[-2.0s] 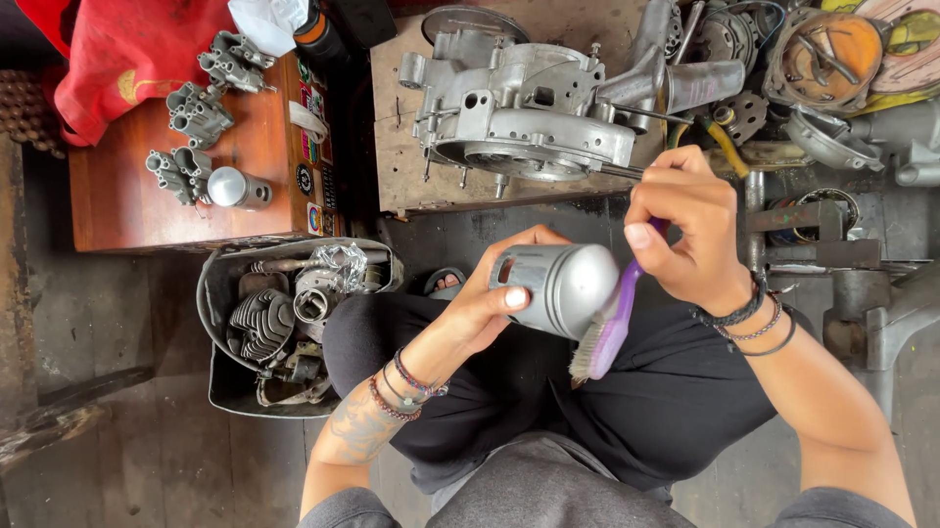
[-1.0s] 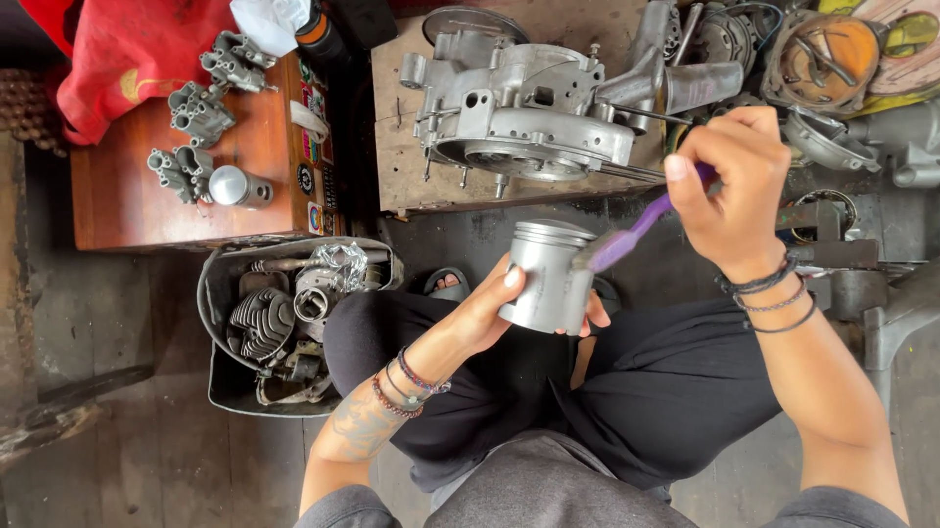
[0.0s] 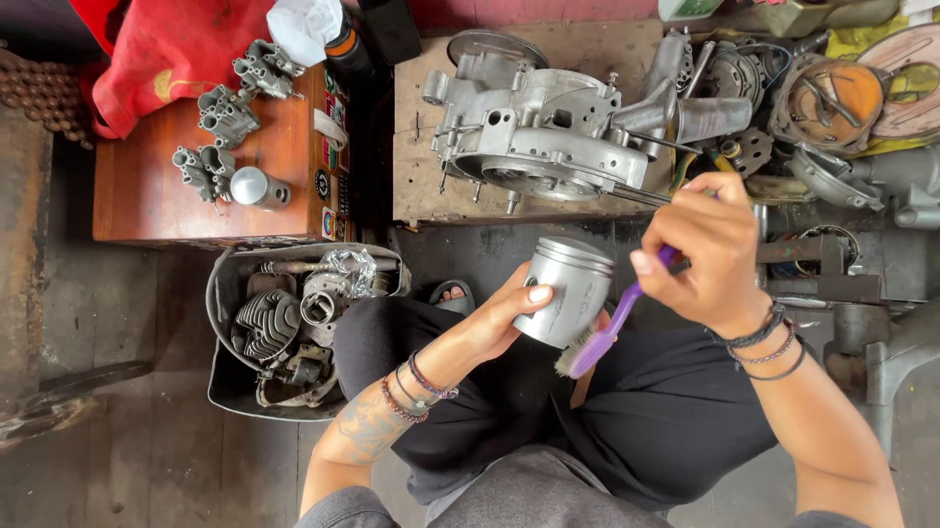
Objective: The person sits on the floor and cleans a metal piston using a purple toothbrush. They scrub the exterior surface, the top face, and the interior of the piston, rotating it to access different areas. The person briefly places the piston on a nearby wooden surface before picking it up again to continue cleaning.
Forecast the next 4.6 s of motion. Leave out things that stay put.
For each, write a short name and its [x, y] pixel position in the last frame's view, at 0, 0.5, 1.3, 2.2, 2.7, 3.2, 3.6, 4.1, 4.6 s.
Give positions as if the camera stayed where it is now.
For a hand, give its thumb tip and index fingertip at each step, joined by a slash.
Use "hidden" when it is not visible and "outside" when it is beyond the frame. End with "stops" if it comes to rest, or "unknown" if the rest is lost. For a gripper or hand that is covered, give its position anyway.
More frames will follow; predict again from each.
large silver piston: [564, 292] [561, 285] [532, 272] [536, 266] [533, 266] [540, 274] stops
purple toothbrush: [630, 296] [656, 257] [638, 265] [634, 295] [630, 271] [629, 293] [640, 265] [614, 307] [629, 281]
left hand: [547, 297]/[600, 269] [534, 276]/[596, 259] [489, 225]/[578, 232] [515, 240]/[548, 228] [513, 237]/[548, 228] [525, 246]/[558, 236] stops
right hand: [630, 251]/[657, 262] [668, 239]/[678, 233] [652, 272]/[645, 275] [663, 303]/[654, 296] [656, 279]/[646, 279] [650, 299]/[641, 296] [668, 276]/[658, 268] [638, 312]/[631, 308] [654, 292]/[643, 285]

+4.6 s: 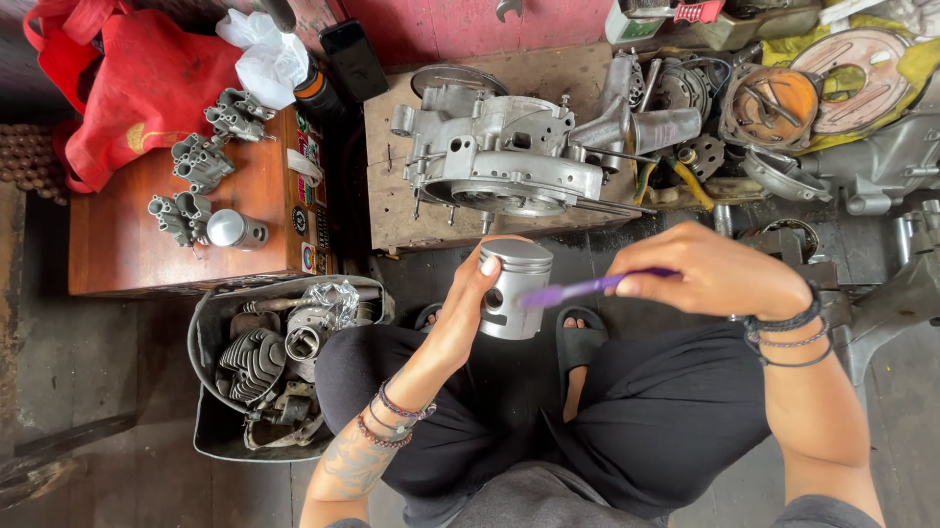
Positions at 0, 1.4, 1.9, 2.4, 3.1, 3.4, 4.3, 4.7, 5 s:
purple toothbrush: [599, 285] [585, 317] [616, 271] [591, 312] [605, 306] [603, 305] [612, 272] [607, 284] [608, 283]
right hand: [623, 293]/[613, 288] [611, 319]/[602, 314] [641, 279]/[627, 270] [620, 315]/[606, 308] [629, 306]/[619, 301] [624, 312]/[614, 308] [635, 279]/[624, 270] [629, 292]/[616, 285] [627, 294]/[616, 286]

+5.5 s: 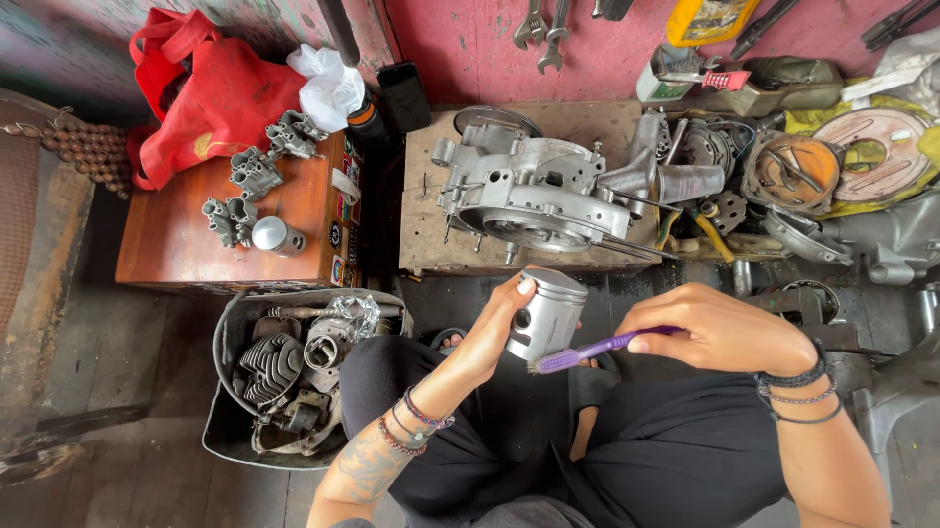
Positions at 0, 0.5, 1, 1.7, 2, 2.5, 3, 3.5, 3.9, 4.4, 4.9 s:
large silver piston: [545, 315] [544, 315] [546, 315] [549, 318] [550, 321] [549, 314] [530, 301] [531, 275] [539, 298] [525, 290] [516, 284]
purple toothbrush: [609, 345] [634, 309] [610, 345] [616, 343] [617, 336] [644, 297] [633, 303] [669, 300] [675, 304] [662, 297] [632, 317]
left hand: [532, 283]/[564, 291] [527, 280]/[559, 287] [532, 282]/[566, 288] [536, 285]/[572, 293] [536, 289]/[572, 290] [528, 279]/[576, 279] [493, 262]/[570, 271] [482, 265]/[527, 250] [493, 293]/[520, 269] [498, 309]/[506, 253] [490, 306]/[493, 249]
right hand: [634, 347]/[624, 343] [662, 317]/[651, 308] [634, 347]/[624, 343] [639, 348]/[628, 342] [638, 342]/[629, 335] [662, 303]/[644, 291] [660, 309]/[643, 299] [695, 300]/[672, 285] [699, 300]/[693, 297] [686, 295]/[682, 288] [657, 321]/[647, 314]

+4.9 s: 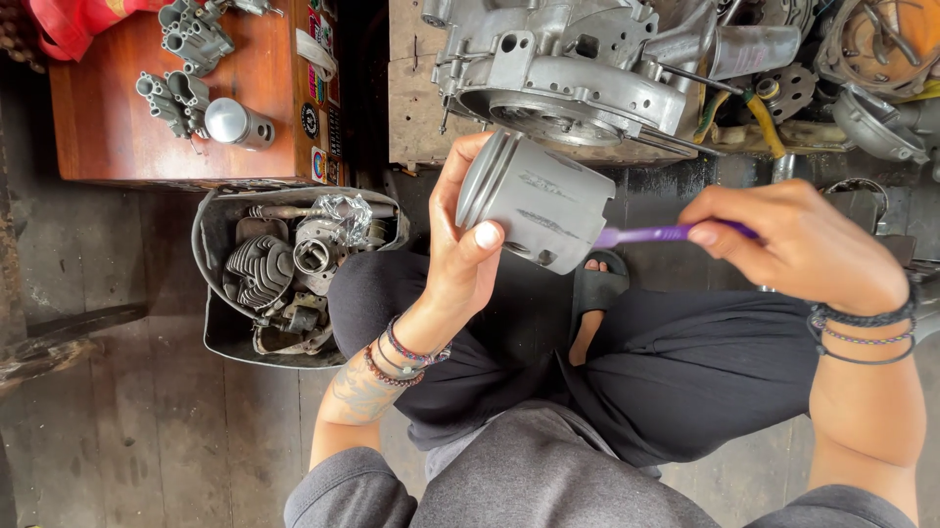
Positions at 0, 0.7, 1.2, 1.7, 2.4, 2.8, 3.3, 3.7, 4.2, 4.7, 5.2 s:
large silver piston: [536, 201] [540, 215] [549, 218] [563, 249] [563, 248] [551, 236] [553, 242] [536, 228] [540, 233] stops
purple toothbrush: [671, 233] [760, 142] [708, 180] [705, 197] [755, 203] [713, 189] [713, 186] [694, 221] [702, 196] [703, 188] [704, 181]
left hand: [502, 234]/[504, 149] [513, 233]/[538, 167] [525, 212]/[553, 167] [544, 224]/[576, 220] [529, 217]/[572, 221] [527, 224]/[563, 202] [547, 256]/[551, 191] [537, 260]/[523, 176] [538, 260]/[531, 183] [534, 253]/[538, 181] [529, 253]/[541, 188]
right hand: [702, 239]/[690, 230] [779, 151]/[804, 140] [737, 176]/[750, 161] [715, 184]/[754, 169] [794, 185]/[799, 169] [735, 169]/[768, 165] [730, 164]/[776, 168] [710, 203]/[740, 217] [714, 180]/[738, 185] [719, 180]/[751, 170] [720, 174]/[759, 162]

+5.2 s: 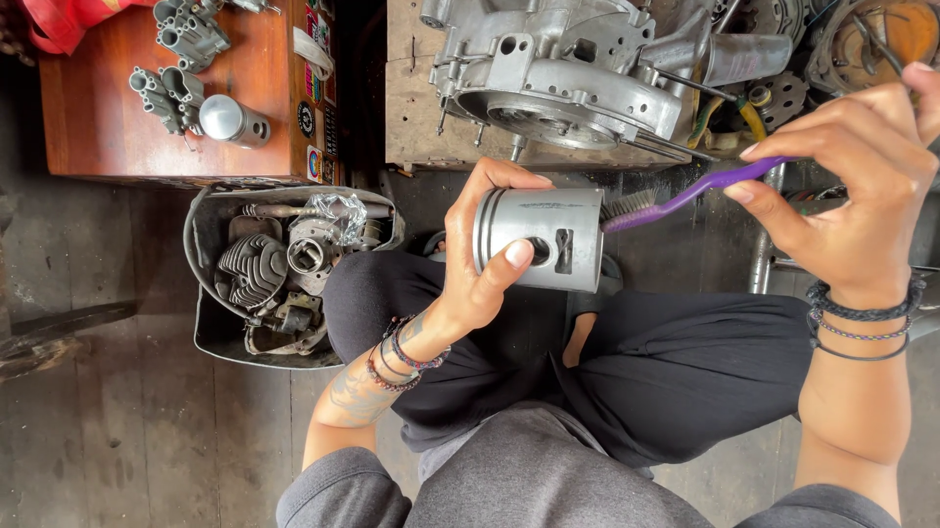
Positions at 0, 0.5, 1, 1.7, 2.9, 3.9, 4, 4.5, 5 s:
purple toothbrush: [699, 185] [704, 191] [691, 223] [691, 210] [702, 191] [697, 192] [689, 203] [682, 211] [707, 189]
right hand: [715, 178]/[753, 167] [725, 181]/[754, 169] [709, 213]/[730, 203] [705, 201]/[734, 192] [722, 191]/[744, 179] [726, 188]/[747, 177] [713, 204]/[735, 194] [706, 211]/[722, 196] [737, 182]/[760, 170]

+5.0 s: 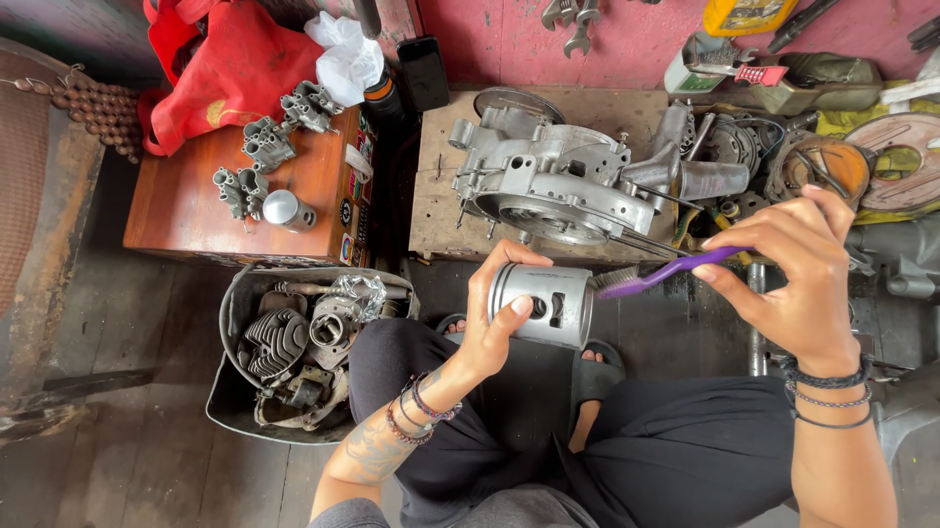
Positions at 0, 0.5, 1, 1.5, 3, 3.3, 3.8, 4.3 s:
purple toothbrush: [673, 268] [658, 281] [666, 330] [689, 265] [653, 284] [649, 304] [648, 305] [637, 292]
right hand: [694, 263]/[710, 255] [677, 282]/[691, 273] [686, 320]/[689, 314] [712, 254]/[738, 245] [680, 282]/[681, 266] [679, 304]/[676, 297] [681, 303]/[666, 285] [688, 297]/[653, 271]

